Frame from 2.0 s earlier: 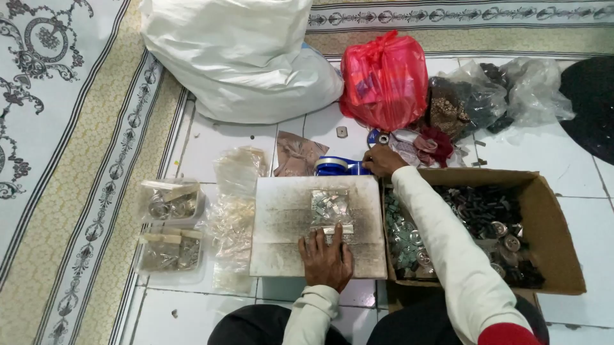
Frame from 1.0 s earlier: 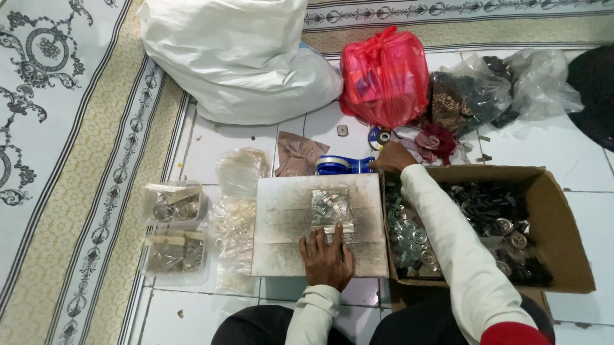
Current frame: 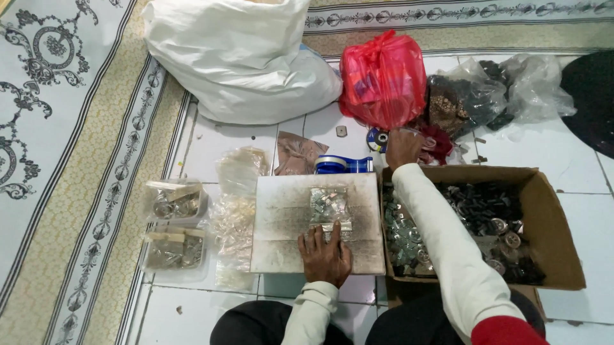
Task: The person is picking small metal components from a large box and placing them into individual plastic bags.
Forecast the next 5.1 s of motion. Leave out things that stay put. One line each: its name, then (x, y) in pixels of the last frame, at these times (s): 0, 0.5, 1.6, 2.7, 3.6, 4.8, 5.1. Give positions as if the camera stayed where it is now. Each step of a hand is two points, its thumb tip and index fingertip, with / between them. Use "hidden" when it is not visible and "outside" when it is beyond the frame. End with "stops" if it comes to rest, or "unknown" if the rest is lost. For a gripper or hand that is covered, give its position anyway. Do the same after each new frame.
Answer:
clear bag of metal parts: (330, 206) (330, 206) (330, 206) (330, 206) (353, 214) (187, 194) (185, 202)
clear bag of metal parts: (331, 237) (331, 237) (331, 237) (344, 248) (338, 224) (167, 241) (180, 242)
left hand: (343, 244)/(337, 222) (342, 243)/(337, 222) (346, 242)/(339, 235) (331, 230)/(326, 223) (339, 219)/(333, 218) (184, 217)/(189, 222) (185, 227)/(183, 227)
right hand: (399, 143)/(393, 145) (337, 211)/(311, 187) (334, 211)/(312, 184) (351, 242)/(353, 231) (354, 225)/(363, 225) (201, 184)/(201, 177) (217, 180)/(217, 168)

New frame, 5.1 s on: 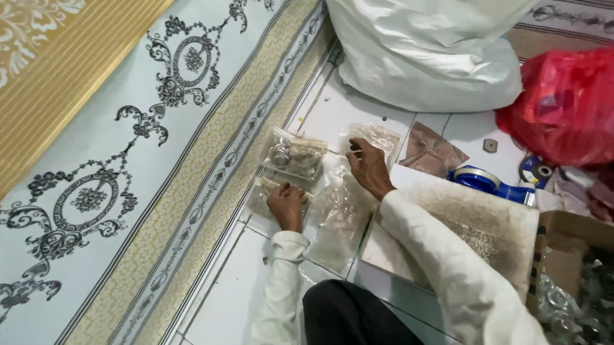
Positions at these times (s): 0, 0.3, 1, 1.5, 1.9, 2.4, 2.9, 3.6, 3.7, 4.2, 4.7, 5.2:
clear bag of metal parts: (285, 199) (273, 205) stops
left hand: (296, 187)/(290, 185) (363, 252)/(363, 248) (414, 284)/(398, 277) (430, 323)/(420, 303) (449, 344)/(442, 334) outside outside outside/(436, 342) outside/(434, 342) outside/(439, 340) (547, 306)/(543, 292) (556, 294)/(557, 288)
right hand: (348, 153)/(351, 140) (431, 265)/(425, 252) (471, 317)/(470, 295) outside outside outside outside (555, 315)/(554, 299) (566, 303)/(557, 285) (505, 298)/(516, 285) (542, 288)/(539, 284) (564, 296)/(554, 278)

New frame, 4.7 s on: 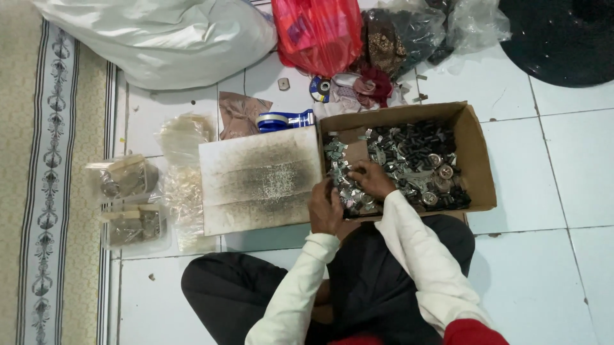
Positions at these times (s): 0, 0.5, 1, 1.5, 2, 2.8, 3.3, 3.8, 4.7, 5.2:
small silver metal clip: hidden hidden hidden hidden hidden (340, 165) (231, 153) (229, 155) (225, 155) hidden
small silver metal clip: hidden hidden hidden hidden hidden (354, 164) (346, 172) (249, 156) (242, 145) (240, 147)
small silver metal clip: hidden hidden hidden hidden hidden hidden hidden (253, 158) (256, 145) (242, 149)
left hand: (335, 188)/(332, 179) (348, 175)/(350, 169) (349, 175)/(345, 166) (349, 173)/(347, 164) (353, 173)/(348, 165) (342, 167)/(336, 162) (233, 156)/(227, 152) (224, 154)/(220, 152) (227, 161)/(220, 154) (229, 159)/(223, 156)
right hand: (349, 173)/(350, 170) (353, 172)/(349, 163) (357, 169)/(354, 167) (361, 167)/(360, 163) (358, 176)/(356, 172) (355, 169)/(355, 165) (345, 176)/(346, 171) (249, 160)/(249, 156) (257, 145)/(260, 142) (240, 152)/(240, 142)

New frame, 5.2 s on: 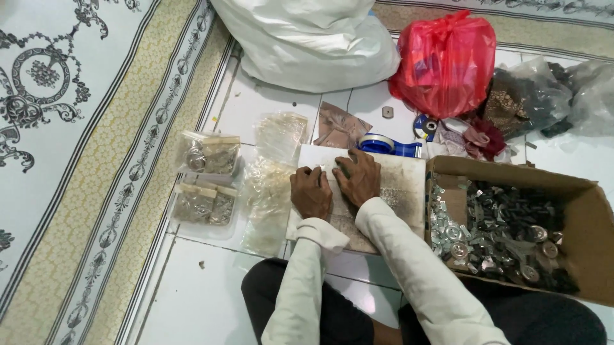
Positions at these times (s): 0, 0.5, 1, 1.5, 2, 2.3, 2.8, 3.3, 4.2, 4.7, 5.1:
small silver metal clip: hidden hidden hidden hidden hidden hidden hidden (440, 212) (447, 199) (452, 199) (359, 181)
small silver metal clip: hidden hidden hidden hidden hidden hidden hidden hidden (466, 200) (461, 195) (405, 184)
left hand: (324, 174)/(320, 169) (328, 174)/(326, 167) (322, 175)/(321, 168) (322, 176)/(321, 170) (350, 186)/(355, 177) (441, 223)/(442, 213) (425, 214)/(421, 216) (441, 209)/(444, 207) (455, 204)/(457, 196) (463, 206)/(458, 195) (365, 185)/(362, 182)
right hand: (336, 170)/(339, 160) (349, 173)/(340, 162) (338, 176)/(337, 163) (346, 176)/(344, 164) (450, 190)/(447, 179) (455, 221)/(447, 208) (437, 222)/(434, 211) (443, 212)/(442, 209) (468, 201)/(468, 195) (464, 204)/(462, 197) (404, 189)/(403, 180)

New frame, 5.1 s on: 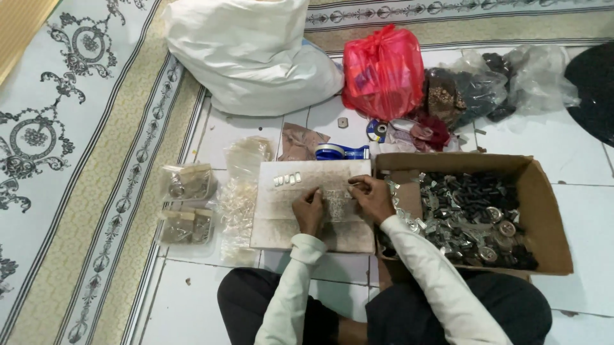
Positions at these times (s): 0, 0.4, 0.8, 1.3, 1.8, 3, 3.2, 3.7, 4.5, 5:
small silver metal clip: (318, 189) (305, 176) stops
small silver metal clip: (351, 185) (312, 175) (310, 178) (315, 176) stops
left hand: (320, 191)/(319, 189) (306, 178)/(304, 175) (307, 184)/(303, 180) (306, 183)/(304, 178) (307, 183)/(308, 177) (384, 197)/(386, 191) (383, 197)/(387, 191) (397, 198)/(399, 192) (396, 193)/(396, 193) (395, 183)/(390, 179)
right hand: (351, 189)/(349, 181) (315, 175)/(312, 169) (317, 175)/(318, 170) (318, 183)/(317, 171) (371, 174)/(370, 165) (398, 209)/(399, 210) (400, 208)/(398, 203) (403, 193)/(401, 184) (412, 195)/(411, 193) (395, 195)/(391, 190)

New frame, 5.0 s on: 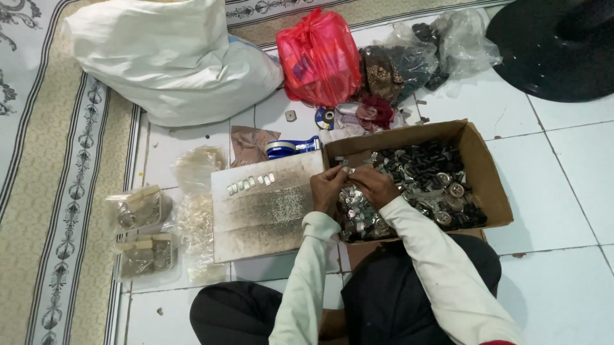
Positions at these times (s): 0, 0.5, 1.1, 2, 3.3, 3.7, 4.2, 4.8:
small silver metal clip: (344, 165) (342, 169) (322, 190) (283, 172) stops
small silver metal clip: (351, 171) (351, 171) (331, 191) (287, 168) stops
left hand: (348, 167)/(344, 164) (338, 174)/(339, 167) (320, 191)/(316, 185) (283, 174)/(280, 173) (352, 190)/(354, 191) (352, 190)/(350, 190) (360, 191)/(359, 186) (357, 168)/(360, 167)
right hand: (350, 179)/(345, 175) (357, 173)/(354, 164) (329, 194)/(333, 187) (284, 169)/(286, 166) (374, 191)/(364, 184) (369, 189)/(372, 188) (376, 180)/(373, 178) (374, 178)/(374, 172)

